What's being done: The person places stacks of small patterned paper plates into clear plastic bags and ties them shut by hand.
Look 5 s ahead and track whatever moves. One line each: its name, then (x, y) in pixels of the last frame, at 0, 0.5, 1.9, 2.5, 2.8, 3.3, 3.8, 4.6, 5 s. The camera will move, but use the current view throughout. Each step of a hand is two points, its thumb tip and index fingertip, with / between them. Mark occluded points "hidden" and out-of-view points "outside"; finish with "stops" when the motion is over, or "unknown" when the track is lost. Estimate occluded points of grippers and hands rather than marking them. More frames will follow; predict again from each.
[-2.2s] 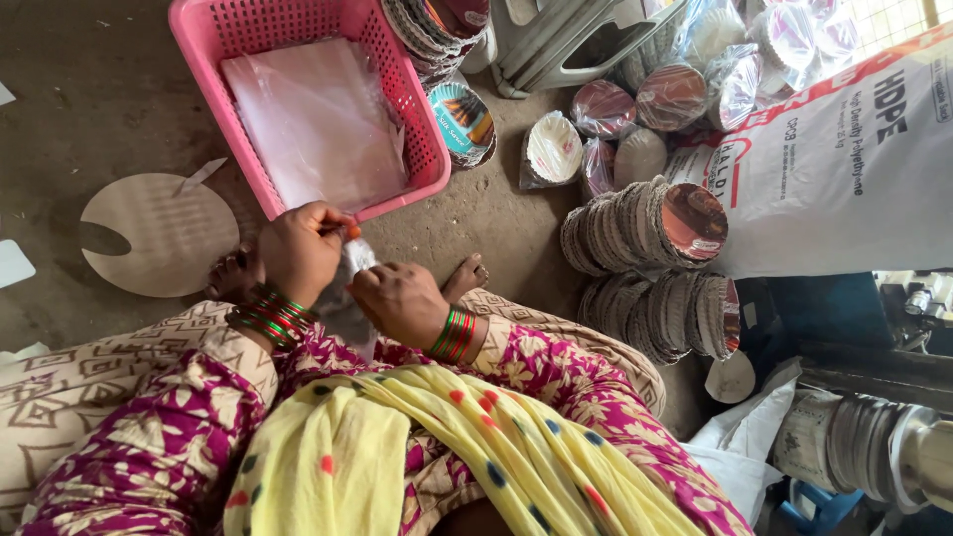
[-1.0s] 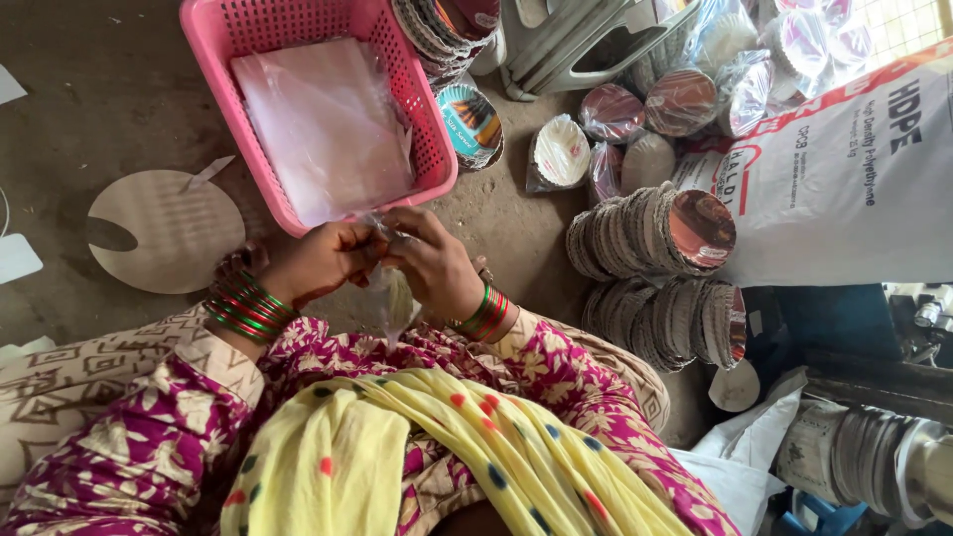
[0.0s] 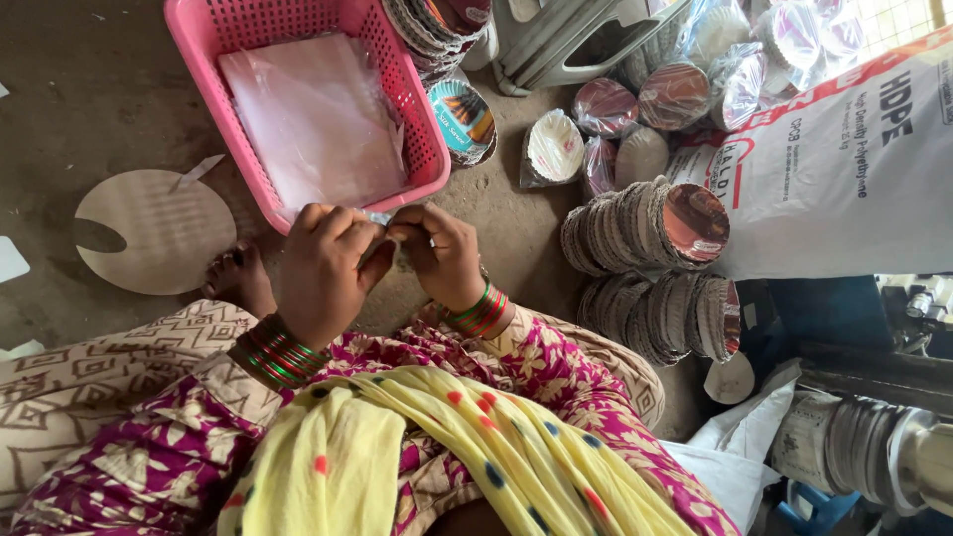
clear bag of paper plates: (387, 283) (353, 225) (733, 66) hidden hidden hidden hidden hidden hidden
clear plastic bag: hidden hidden hidden (319, 149) (322, 159) (259, 152) (326, 179) (301, 132) (270, 140)
left hand: (382, 255)/(374, 238) (392, 260)/(398, 244) (293, 261)/(282, 243) (318, 305)/(295, 288) (335, 293)/(316, 282) (287, 209)/(299, 175) (311, 187)/(287, 224) (296, 211)/(317, 176) (235, 152)/(222, 139)
right hand: (404, 228)/(399, 224) (398, 245)/(396, 241) (587, 188)/(598, 178) (338, 259)/(331, 234) (362, 213)/(354, 191) (338, 190)/(316, 165) (354, 184)/(357, 182) (350, 143)/(368, 90) (333, 153)/(294, 118)

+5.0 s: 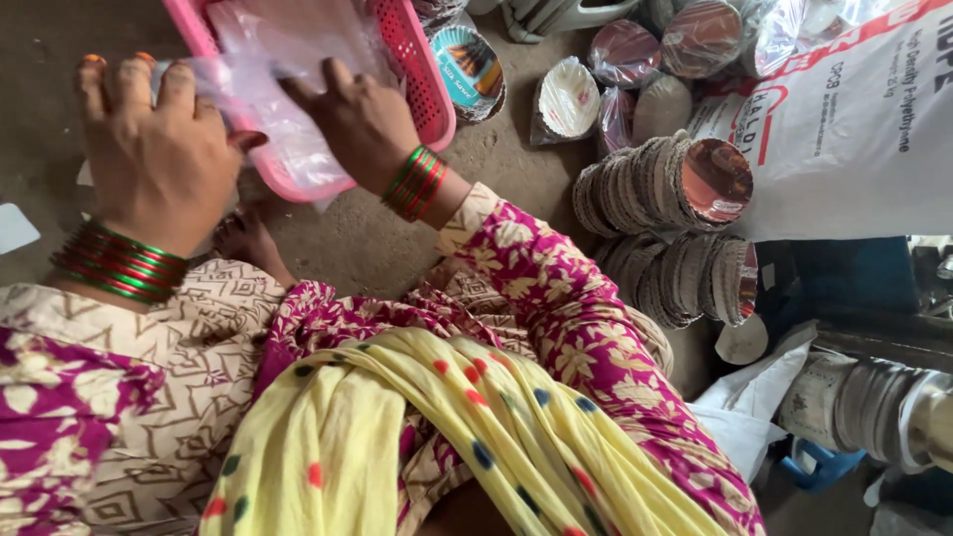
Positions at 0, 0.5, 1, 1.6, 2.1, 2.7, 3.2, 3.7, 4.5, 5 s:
clear plastic bag: (256, 97) (259, 116) (291, 108) (315, 108) (300, 80) (353, 113) (318, 162) (351, 184) (341, 149) (366, 181)
stack of teal patterned paper plates: (468, 70) (468, 70) (467, 62) (488, 139) (352, 160) (346, 127) (296, 179) (280, 260) (334, 157) (372, 184)
left hand: (207, 115)/(192, 99) (230, 87)/(240, 62) (252, 47)/(268, 23) (252, 80)/(259, 36) (278, 121)/(285, 95) (392, 244)/(386, 249) (242, 148)/(212, 141) (323, 198)/(280, 132) (335, 183)/(361, 214) (345, 234)/(347, 237)
right hand: (324, 112)/(276, 71) (462, 47)/(475, 49) (484, 89)/(484, 103) (524, 105)/(508, 88) (404, 145)/(402, 135) (384, 163)/(383, 158) (415, 201)/(394, 181) (397, 183)/(391, 173) (410, 174)/(401, 156) (357, 260)/(353, 255)

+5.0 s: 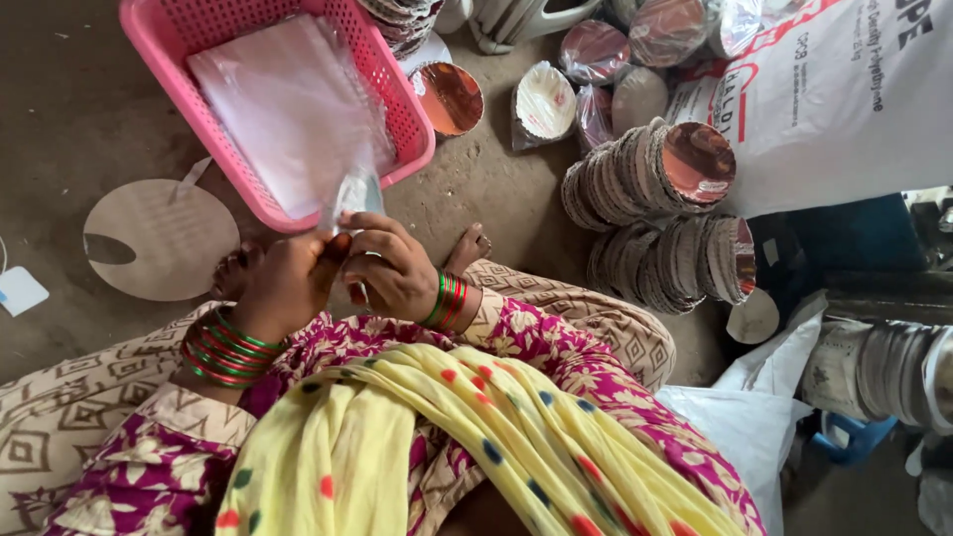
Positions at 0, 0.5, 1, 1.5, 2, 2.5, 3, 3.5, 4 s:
clear plastic bag: (356, 201) (393, 304) (360, 288) (361, 274) (354, 288) (340, 240) (333, 226) (326, 266) (315, 286)
stack of teal patterned paper plates: (356, 201) (393, 311) (360, 290) (361, 277) (357, 294) (343, 274) (333, 226) (323, 280) (316, 293)
left hand: (340, 253)/(342, 256) (343, 238)/(358, 248) (352, 261)/(346, 243) (335, 249)/(336, 226) (331, 268)/(347, 266) (325, 243)/(335, 247) (329, 256)/(340, 256) (310, 238)/(308, 239) (289, 242)/(296, 236)
right hand: (353, 275)/(348, 270) (357, 242)/(346, 226) (364, 231)/(359, 222) (346, 219)/(336, 215) (362, 243)/(343, 225) (351, 245)/(357, 237) (356, 281)/(345, 252) (324, 285)/(333, 279) (352, 262)/(361, 264)

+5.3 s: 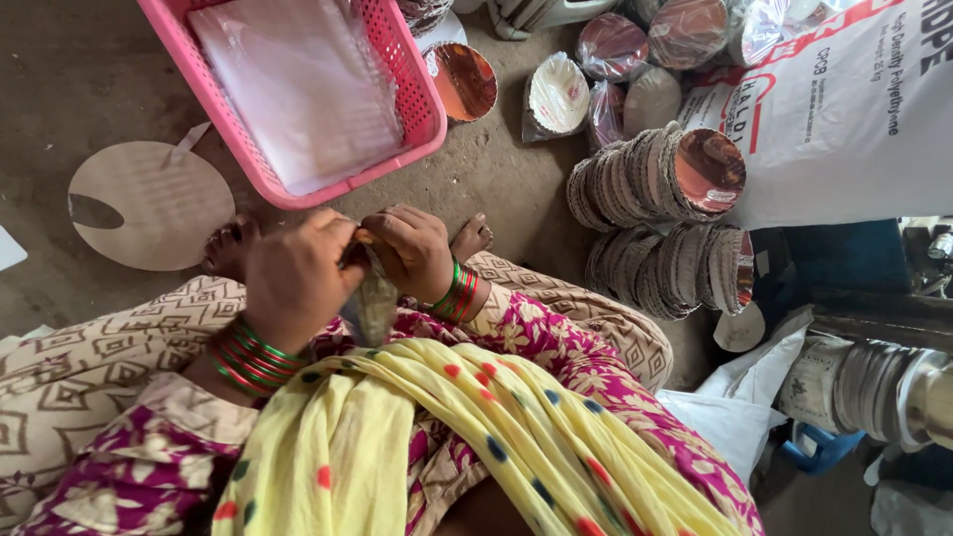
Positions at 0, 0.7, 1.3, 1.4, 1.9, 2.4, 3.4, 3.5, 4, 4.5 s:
clear plastic bag: (371, 302) (373, 261) (368, 289) (365, 245) (359, 286) hidden hidden hidden hidden hidden
stack of teal patterned paper plates: (371, 305) (377, 275) (367, 308) (367, 274) (359, 296) hidden hidden hidden hidden hidden
clear plastic bag: hidden hidden hidden hidden hidden hidden (313, 107) (308, 112) (316, 158) (322, 177)
left hand: (360, 268)/(356, 241) (381, 260)/(366, 241) (371, 272)/(393, 257) (372, 269)/(388, 255) (346, 228)/(338, 223) (348, 248)/(338, 229) (368, 268)/(346, 260) (367, 249)/(348, 249) (288, 197)/(292, 202) (272, 184)/(243, 179)
right hand: (365, 241)/(362, 227) (387, 226)/(387, 216) (374, 268)/(396, 247) (371, 265)/(396, 244) (369, 265)/(367, 252) (796, 32)/(795, 23) (369, 187)/(356, 177) (355, 187)/(347, 176) (329, 221)/(337, 223) (383, 154)/(398, 157)

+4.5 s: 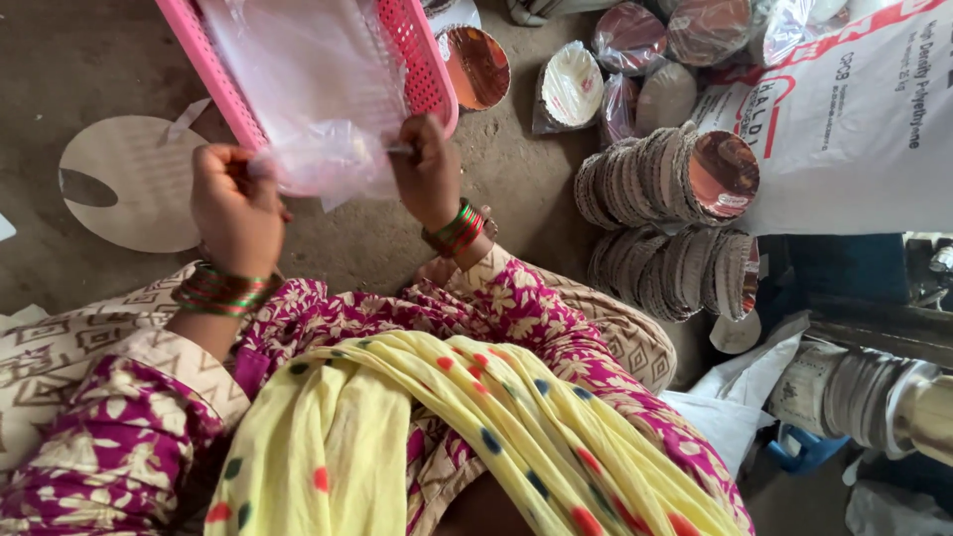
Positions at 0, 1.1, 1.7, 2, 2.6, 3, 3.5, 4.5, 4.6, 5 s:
clear plastic bag: (328, 156) (329, 155) (335, 145) (324, 136) (294, 154) (293, 140) (309, 161) (363, 179) (374, 185) (390, 201)
stack of orange-brown patterned paper plates: (472, 69) (472, 69) (472, 40) (535, 32) (373, 201) (307, 148) (258, 167) (300, 255) (303, 290) (349, 284)
left hand: (275, 162)/(246, 156) (288, 186)/(269, 137) (310, 178)/(288, 130) (299, 173)/(267, 119) (301, 209)/(322, 160) (345, 231)/(353, 183) (249, 172)/(254, 127) (332, 213)/(323, 155) (306, 194)/(317, 153) (429, 288)/(433, 277)
right hand: (391, 134)/(407, 138) (485, 70)/(482, 73) (462, 80)/(456, 85) (553, 69)/(554, 50) (395, 167)/(375, 126) (376, 155)/(372, 137) (411, 169)/(417, 167) (458, 135)/(476, 140) (460, 118)/(473, 86) (373, 149)/(364, 152)

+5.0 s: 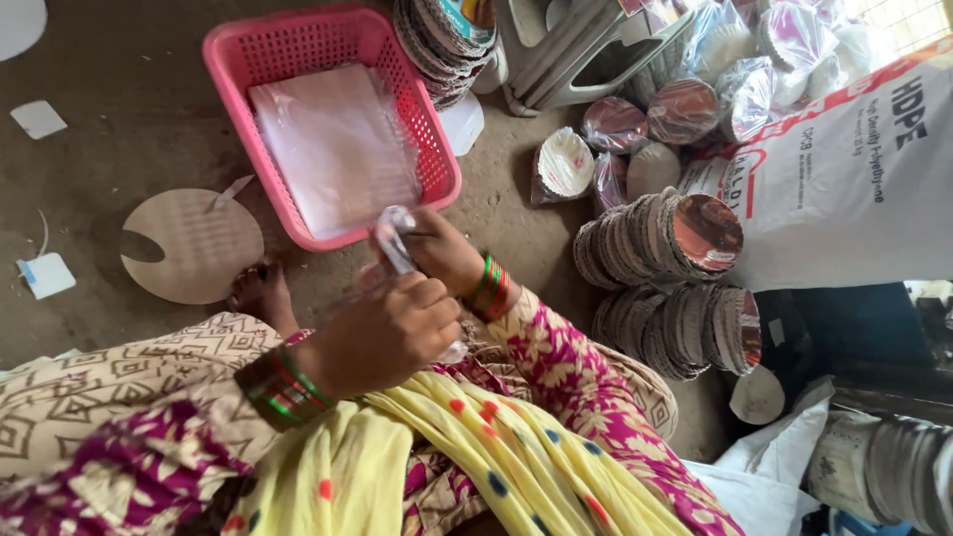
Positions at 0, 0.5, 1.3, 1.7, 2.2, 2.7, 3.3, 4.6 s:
clear plastic bag: (405, 268) (380, 304) (373, 306) (422, 272) (409, 260) (418, 250) (429, 233) (344, 201)
stack of orange-brown patterned paper plates: (384, 287) (383, 304) (370, 317) (422, 273) (414, 266) (413, 263) (408, 249) (344, 201)
left hand: (438, 341)/(441, 332) (347, 207)/(356, 233) (370, 207)/(386, 234) (443, 322)/(434, 237) (431, 303)/(409, 220) (426, 297)/(409, 214) (425, 292)/(437, 248) (367, 232)/(374, 245)
right hand: (391, 226)/(384, 229) (413, 197)/(411, 201) (413, 265)/(402, 260) (489, 199)/(473, 211) (454, 236)/(466, 180) (464, 239)/(453, 185) (445, 235)/(450, 218) (380, 273)/(378, 269)

